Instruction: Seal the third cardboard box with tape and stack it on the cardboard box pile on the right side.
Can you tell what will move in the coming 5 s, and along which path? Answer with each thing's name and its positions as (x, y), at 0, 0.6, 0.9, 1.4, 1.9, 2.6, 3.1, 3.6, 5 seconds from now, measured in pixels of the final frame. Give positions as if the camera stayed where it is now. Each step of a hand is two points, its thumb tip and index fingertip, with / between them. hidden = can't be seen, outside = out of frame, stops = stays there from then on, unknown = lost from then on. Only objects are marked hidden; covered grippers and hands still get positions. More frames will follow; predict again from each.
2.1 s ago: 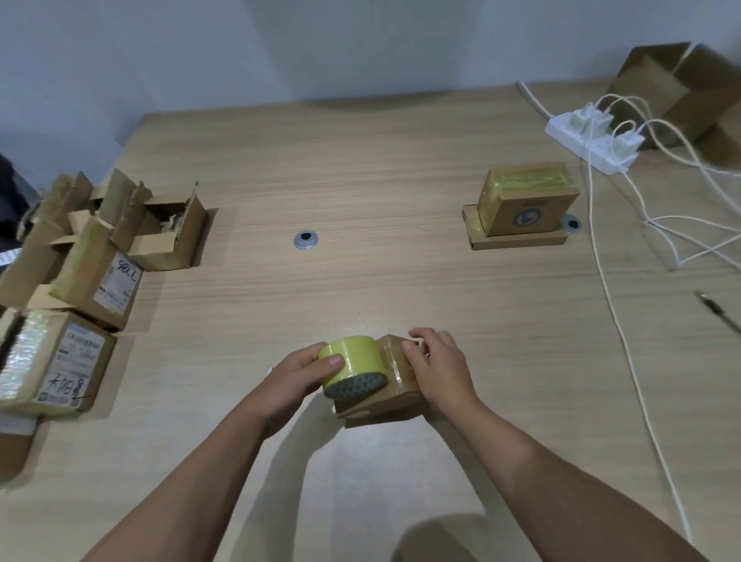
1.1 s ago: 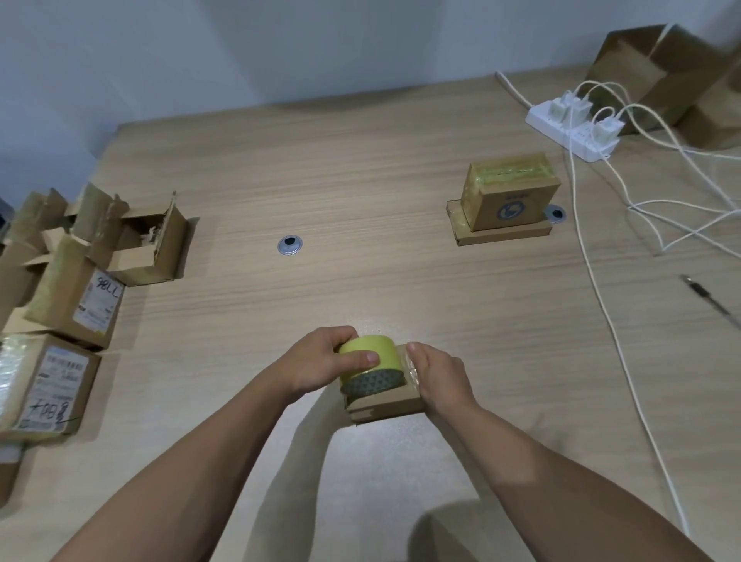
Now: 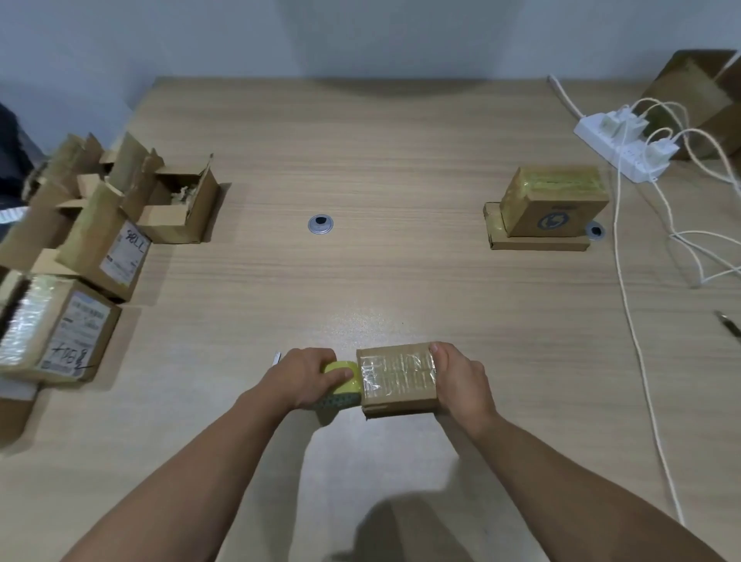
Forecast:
yellow-green tape roll: (340, 385) (351, 389) (348, 392) (367, 393) (361, 398) (353, 399) (353, 399) (353, 399) (356, 410)
green utility knife: (256, 410) (256, 410) (256, 410) (256, 410) (256, 410) (284, 373) (342, 384) (346, 376) (294, 435)
left hand: (348, 368)/(329, 379) (361, 370)/(349, 376) (344, 373)/(336, 392) (365, 375)/(352, 391) (341, 366)/(350, 375) (275, 387)/(272, 378) (327, 372)/(324, 377) (338, 359)/(332, 366) (373, 379)/(372, 381)
right hand: (441, 343)/(430, 363) (392, 346)/(390, 348) (391, 345)/(395, 352) (407, 341)/(406, 356) stops

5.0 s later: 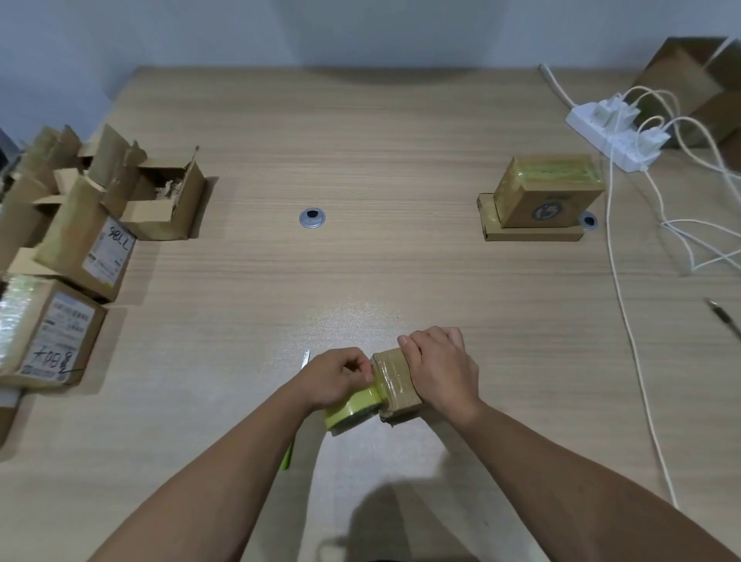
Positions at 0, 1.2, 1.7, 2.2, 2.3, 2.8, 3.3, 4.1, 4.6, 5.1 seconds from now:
small taped cardboard box with white label: (399, 384) (413, 374) (411, 369) (411, 369) (411, 369) (411, 369) (411, 369) (411, 369) (391, 388) (396, 380)
yellow-green tape roll: (353, 407) (317, 419) (277, 423) (190, 408) (188, 406) (187, 410) (189, 410) (187, 400) stops
left hand: (370, 374)/(369, 377) (312, 374)/(317, 382) (277, 375)/(283, 380) (198, 411)/(213, 391) (195, 414)/(208, 396) (168, 434)/(170, 448) (171, 443)/(172, 445) (201, 324)/(209, 334) (334, 360)/(342, 375) (384, 363)/(345, 346)
right hand: (406, 333)/(405, 347) (363, 368)/(377, 333) (279, 371)/(281, 374) (210, 362)/(208, 369) (209, 358)/(205, 366) (202, 365)/(213, 366) (206, 357)/(219, 347) (263, 323)/(259, 335) (405, 324)/(396, 329) (398, 365)/(422, 363)

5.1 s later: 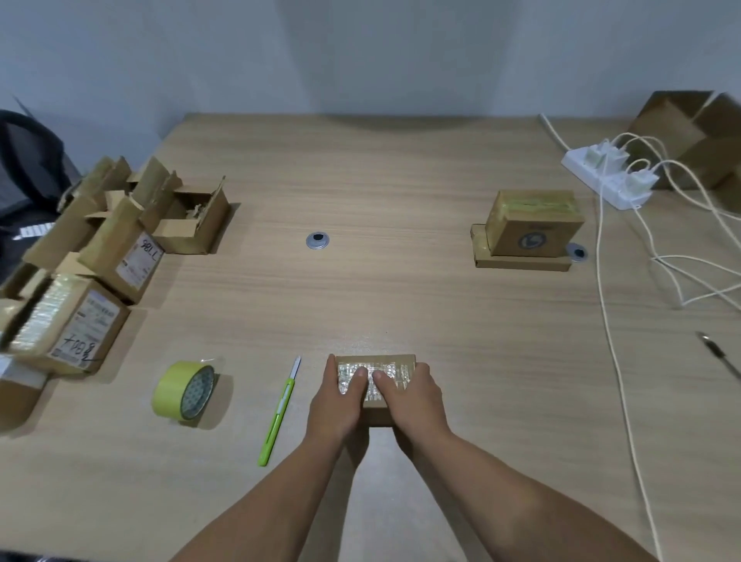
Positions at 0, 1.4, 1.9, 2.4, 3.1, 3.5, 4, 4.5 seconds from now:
small taped cardboard box with white label: (375, 387) (374, 386) (374, 386) (375, 388) (373, 380) (360, 383) stops
left hand: (361, 366)/(330, 351) (335, 358)/(343, 381) (354, 374)/(342, 353) (343, 373)/(342, 359) (329, 367)/(327, 350) (347, 359)/(343, 353) (332, 365)/(328, 349) (339, 357)/(355, 362)
right hand: (376, 370)/(402, 373) (409, 356)/(407, 374) (386, 369)/(395, 374) (412, 369)/(396, 383) (400, 340)/(382, 355) (366, 357)/(376, 351) (380, 359)/(388, 346) (373, 352)/(370, 358)

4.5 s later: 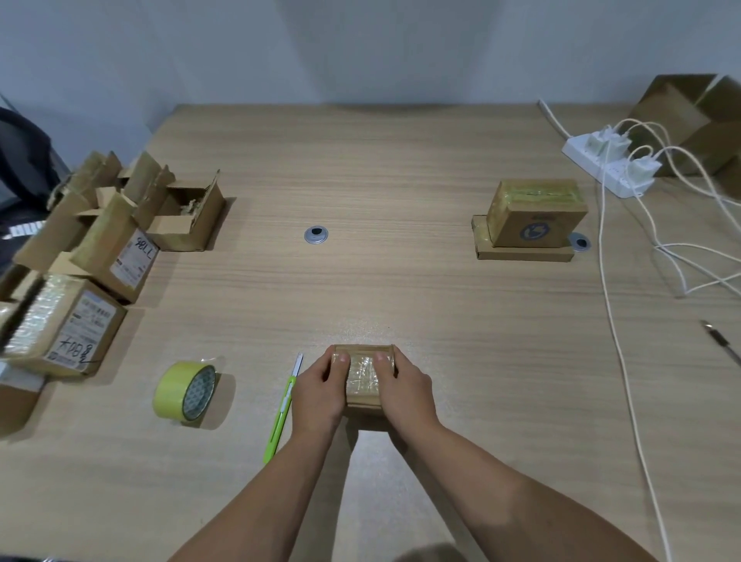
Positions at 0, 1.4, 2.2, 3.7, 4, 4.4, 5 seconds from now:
left hand: (342, 355)/(359, 360) (320, 362)/(320, 346) (348, 367)/(341, 361) (327, 361)/(335, 383) (327, 363)/(341, 358) (322, 360)/(325, 352) (339, 357)/(339, 354)
right hand: (377, 349)/(374, 355) (395, 356)/(390, 361) (380, 361)/(395, 352) (417, 352)/(399, 359) (413, 359)/(402, 364) (393, 343)/(377, 343) (374, 349)/(379, 356)

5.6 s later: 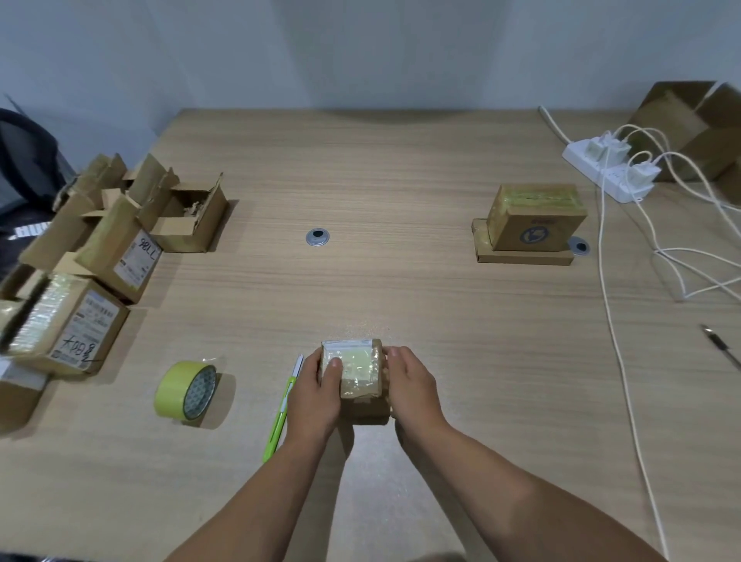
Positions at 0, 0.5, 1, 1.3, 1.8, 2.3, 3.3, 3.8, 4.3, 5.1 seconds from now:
small taped cardboard box with white label: (355, 377) (361, 378) (366, 388) (367, 388) (365, 389) (364, 383) (419, 369) (486, 345) (515, 313) (511, 278)
left hand: (333, 357)/(335, 345) (311, 360)/(315, 348) (344, 365)/(349, 377) (331, 364)/(338, 395) (315, 370)/(340, 390) (326, 368)/(348, 365) (383, 356)/(399, 354) (474, 330)/(496, 331) (514, 289)/(529, 288) (521, 252)/(525, 252)
right hand: (392, 347)/(375, 355) (390, 354)/(384, 361) (374, 365)/(392, 363) (392, 361)/(391, 367) (405, 357)/(393, 381) (405, 361)/(396, 356) (456, 371)/(442, 354) (544, 333)/(522, 326) (582, 289)/(559, 291) (575, 253)/(556, 254)

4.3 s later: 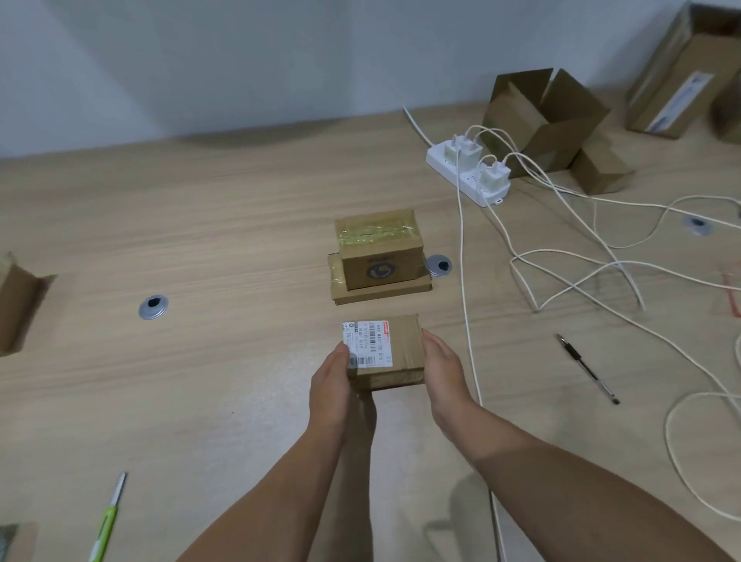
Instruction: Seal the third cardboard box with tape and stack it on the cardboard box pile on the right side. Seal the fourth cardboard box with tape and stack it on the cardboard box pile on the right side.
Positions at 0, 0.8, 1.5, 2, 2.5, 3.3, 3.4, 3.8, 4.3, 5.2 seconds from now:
small taped cardboard box with white label: (384, 351) (379, 310) (386, 305) stops
small open cardboard box with paper filling: (16, 304) (16, 304) (16, 304) (16, 304) (16, 304) (16, 304) (16, 304) (16, 304) (16, 304) (26, 328)
left hand: (346, 350)/(366, 343) (353, 303)/(365, 296) (313, 384)/(313, 378) (148, 516)/(156, 498) outside outside outside outside outside outside
right hand: (423, 332)/(410, 330) (416, 289)/(407, 286) (389, 384)/(382, 384) (235, 475)/(228, 471) outside outside outside outside outside/(3, 345) outside

